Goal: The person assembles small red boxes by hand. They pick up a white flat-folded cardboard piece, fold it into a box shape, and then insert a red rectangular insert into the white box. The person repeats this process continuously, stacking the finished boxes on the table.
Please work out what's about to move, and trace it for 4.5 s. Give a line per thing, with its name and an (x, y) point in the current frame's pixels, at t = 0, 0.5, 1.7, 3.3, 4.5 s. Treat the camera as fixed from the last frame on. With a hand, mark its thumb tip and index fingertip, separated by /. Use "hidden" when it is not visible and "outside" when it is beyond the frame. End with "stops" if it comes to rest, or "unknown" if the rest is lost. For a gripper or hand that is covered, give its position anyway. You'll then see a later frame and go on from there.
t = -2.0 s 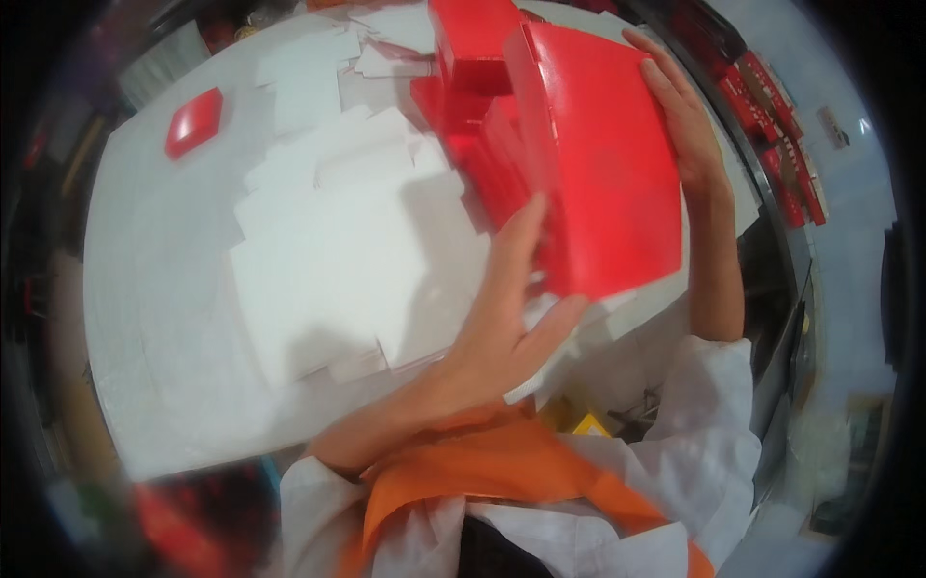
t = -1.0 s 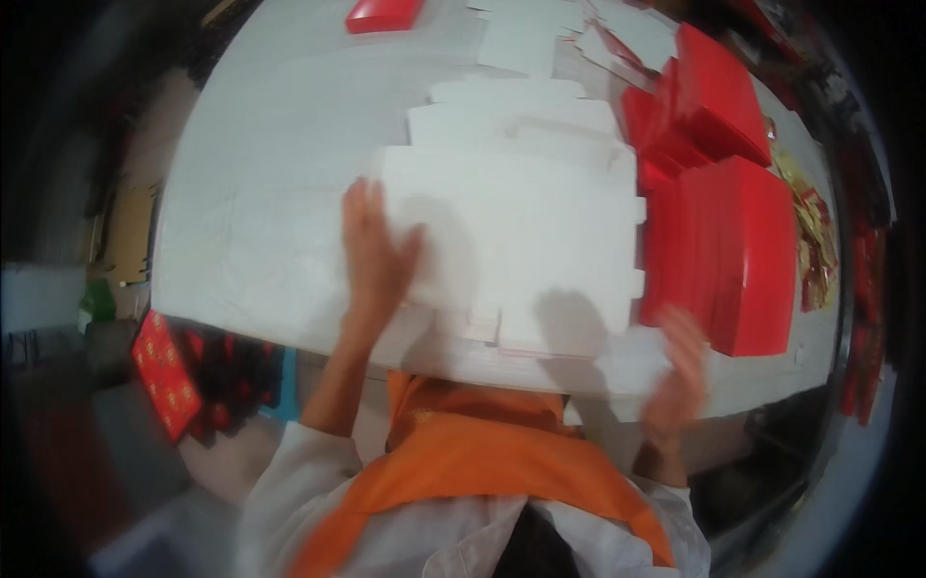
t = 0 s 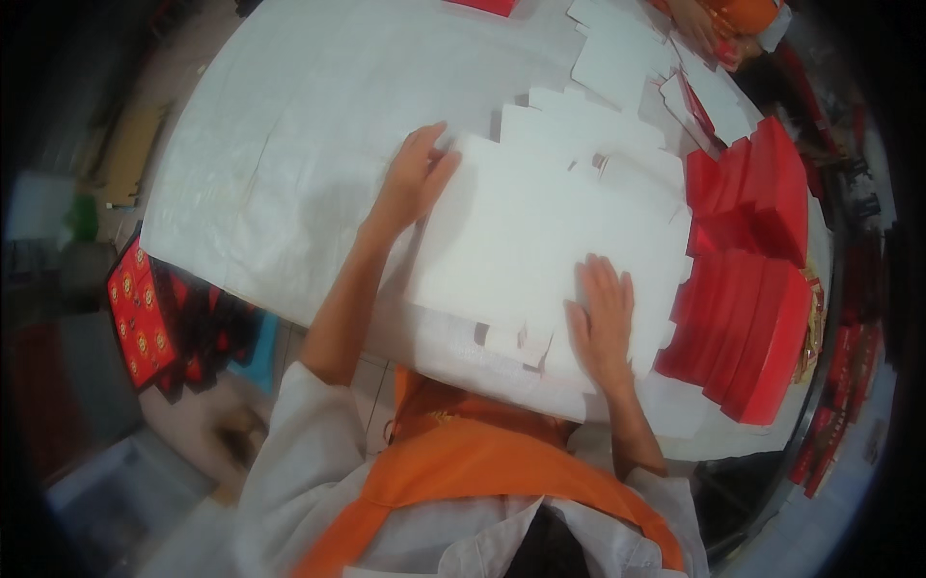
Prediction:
red and white folding box: (535, 246) (551, 234) (554, 363) (554, 383) (565, 195)
left hand: (450, 157)/(444, 129) (491, 159)/(492, 127) (517, 349)/(549, 283) (561, 338)/(553, 330) (587, 384)/(607, 358)
right hand: (576, 305)/(586, 268) (573, 305)/(586, 271) (634, 351)/(630, 321) (600, 354)/(586, 312) (606, 311)/(628, 269)

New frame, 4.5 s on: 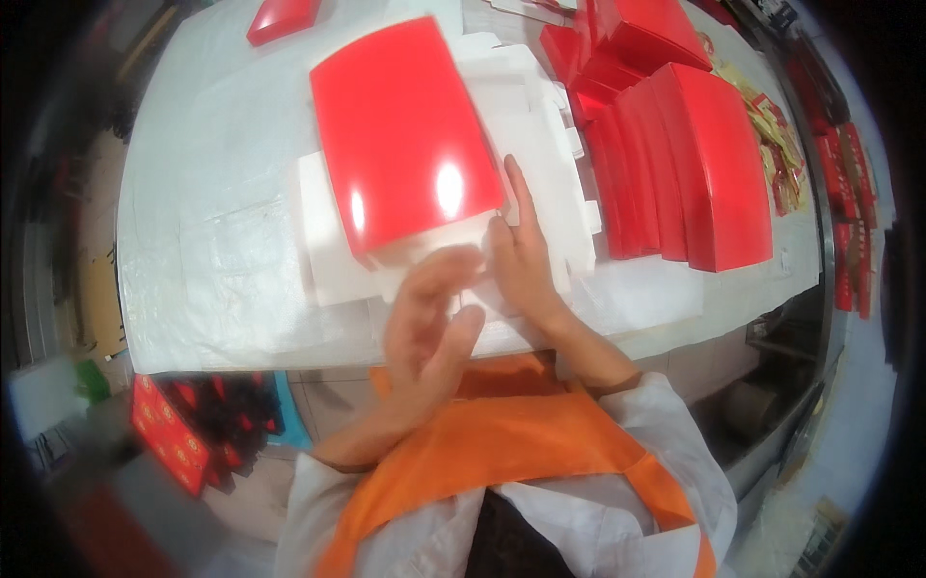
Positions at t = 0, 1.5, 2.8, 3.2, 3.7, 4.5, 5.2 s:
red and white folding box: (408, 142) (374, 158) (392, 164) (400, 162) (478, 217) (477, 327) (483, 330)
left hand: (466, 305)/(470, 268) (447, 237)/(428, 208) (445, 228)/(430, 197) (460, 238)/(443, 204) (501, 318)/(509, 301) (409, 282)/(413, 274) (416, 282)/(416, 282)
right hand: (499, 224)/(506, 173) (479, 233)/(478, 180) (486, 257)/(474, 204) (492, 263)/(486, 209) (526, 204)/(572, 142) (531, 295)/(536, 236) (543, 244)/(529, 241)

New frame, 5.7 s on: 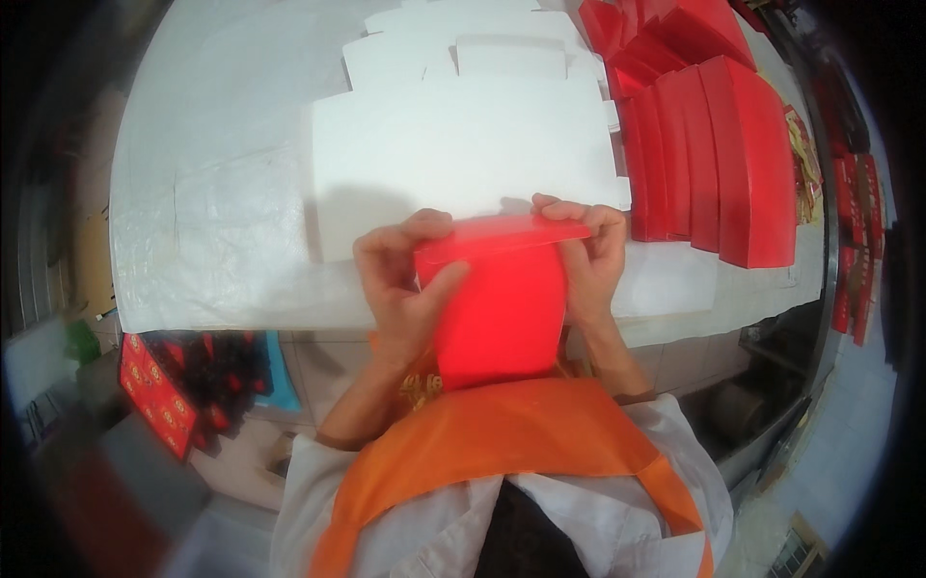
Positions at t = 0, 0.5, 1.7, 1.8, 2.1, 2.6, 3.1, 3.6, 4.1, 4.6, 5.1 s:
red and white folding box: (499, 301) (504, 300) (417, 106) (383, 113) (356, 122) (322, 140) (384, 133) (406, 174) (424, 183) (417, 166) (516, 301)
red plastic food packet: hidden hidden hidden hidden (822, 199) (788, 202) (820, 281) (638, 142) (533, 136) hidden hidden
left hand: (448, 258)/(412, 237) (449, 236)/(460, 227) (344, 124)/(336, 112) (323, 128)/(322, 115) (303, 141)/(297, 128) (288, 153)/(275, 143) (302, 149)/(304, 139) (314, 198)/(322, 186) (335, 205)/(337, 193) (334, 209)/(337, 192) (414, 360)/(402, 297)
right hand: (554, 235)/(579, 209) (565, 221)/(554, 212) (851, 358)/(878, 297) (844, 352)/(860, 294) (820, 203)/(816, 194) (784, 219)/(787, 221) (819, 284)/(816, 278) (711, 165)/(704, 157) (553, 100)/(553, 106) (538, 149)/(521, 136) (562, 219)/(554, 184)

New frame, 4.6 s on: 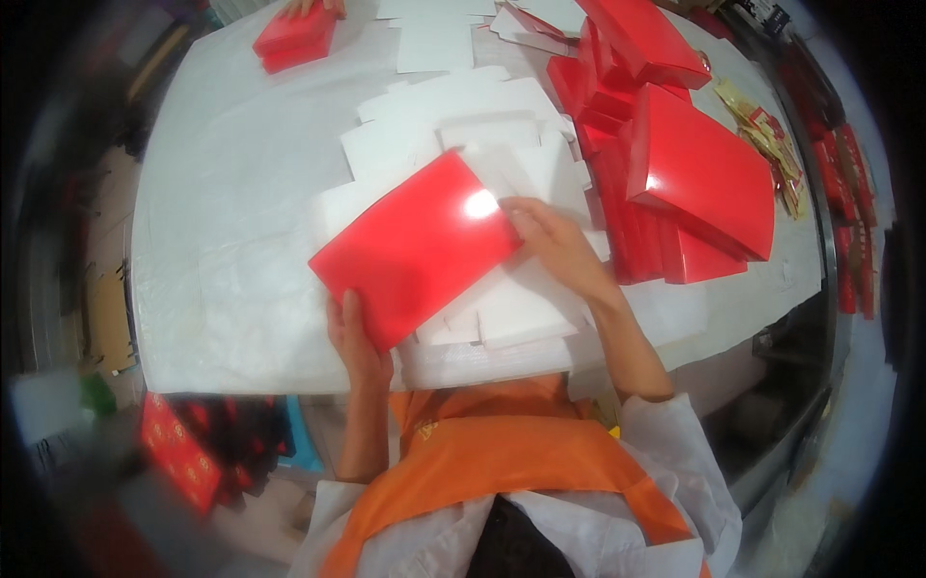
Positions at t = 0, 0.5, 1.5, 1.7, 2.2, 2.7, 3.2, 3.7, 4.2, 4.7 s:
red cardboard box: (703, 173) (703, 173) (703, 173) (703, 173) (703, 173) (703, 173) (703, 173) (699, 160) (702, 252) (727, 252)
red and white folding box: (417, 249) (509, 360) (495, 364) (494, 363) (497, 365) (500, 359) (789, 243) (777, 250) (730, 174) (735, 162)
left hand: (349, 290)/(349, 273) (428, 416)/(413, 363) (452, 324)/(440, 305) (453, 322)/(460, 315) (455, 331)/(454, 325) (467, 413)/(442, 359) (628, 112)/(593, 92) (645, 170)/(614, 158) (672, 269)/(664, 249) (723, 177)/(684, 127)
right hand: (519, 222)/(505, 210) (543, 284)/(532, 255) (542, 301)/(542, 287) (547, 294)/(543, 289) (550, 307)/(536, 311) (563, 342)/(568, 320) (863, 248)/(854, 217) (826, 243)/(818, 224) (777, 135)/(769, 127) (767, 133)/(747, 118)

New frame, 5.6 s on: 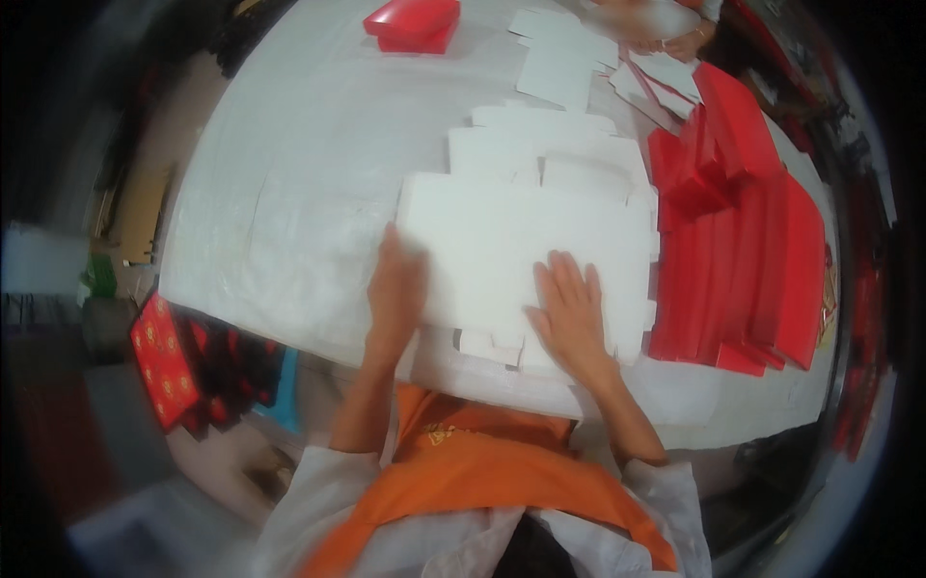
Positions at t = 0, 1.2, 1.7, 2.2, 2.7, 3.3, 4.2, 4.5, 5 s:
red and white folding box: (514, 260) (512, 268) (512, 267) (518, 257) (516, 235) (475, 245) (483, 262) (478, 289) (546, 342)
left hand: (422, 261)/(389, 227) (414, 287)/(387, 259) (416, 286)/(390, 257) (417, 287)/(386, 253) (412, 233)/(402, 208) (414, 232)/(418, 232) (357, 291)/(358, 274) (319, 310)/(333, 277) (482, 329)/(483, 287)
right hand: (536, 306)/(546, 267) (583, 182)/(579, 156) (589, 181)/(585, 160) (614, 170)/(608, 156) (643, 156)/(642, 138) (707, 127)/(706, 116) (641, 233)/(658, 205) (624, 280)/(615, 256) (613, 325)/(597, 301)

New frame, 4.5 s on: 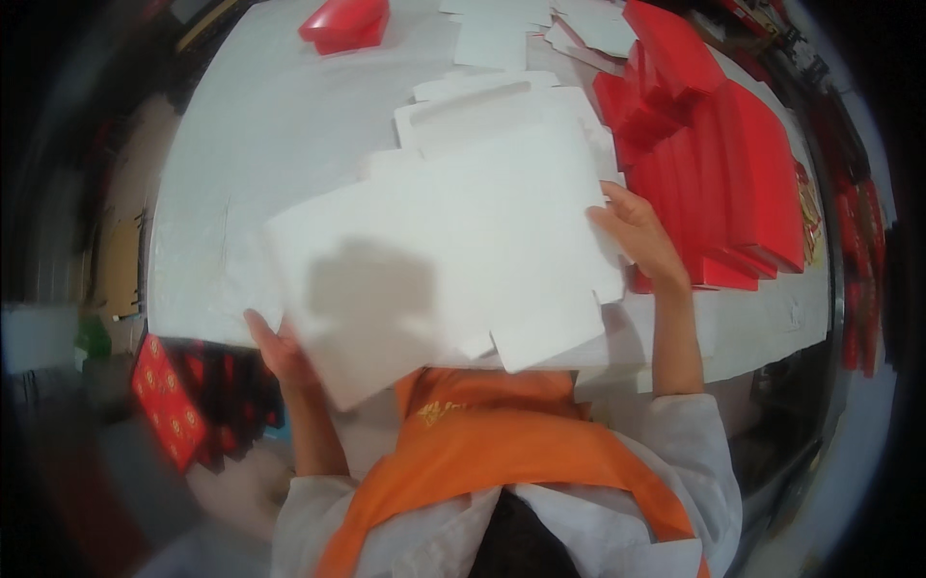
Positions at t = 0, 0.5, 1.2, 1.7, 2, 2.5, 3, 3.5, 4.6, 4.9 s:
red and white folding box: (449, 253) (529, 296) (516, 336) (520, 337) (521, 341) (520, 346) (521, 333) (482, 202) (455, 170) (458, 175)
left hand: (297, 300)/(307, 270) (458, 288)/(451, 247) (487, 308)/(479, 287) (497, 300)/(484, 284) (507, 296)/(499, 288) (514, 297)/(509, 294) (496, 278)/(494, 274) (457, 120)/(441, 99) (510, 246)/(495, 214) (512, 258)/(510, 243)
right hand: (591, 215)/(578, 195) (589, 260)/(569, 241) (530, 275)/(507, 268) (538, 278)/(508, 267) (539, 286)/(513, 265) (547, 307)/(524, 274) (561, 307)/(530, 283) (550, 259)/(554, 205) (539, 221)/(529, 186) (538, 234)/(532, 200)

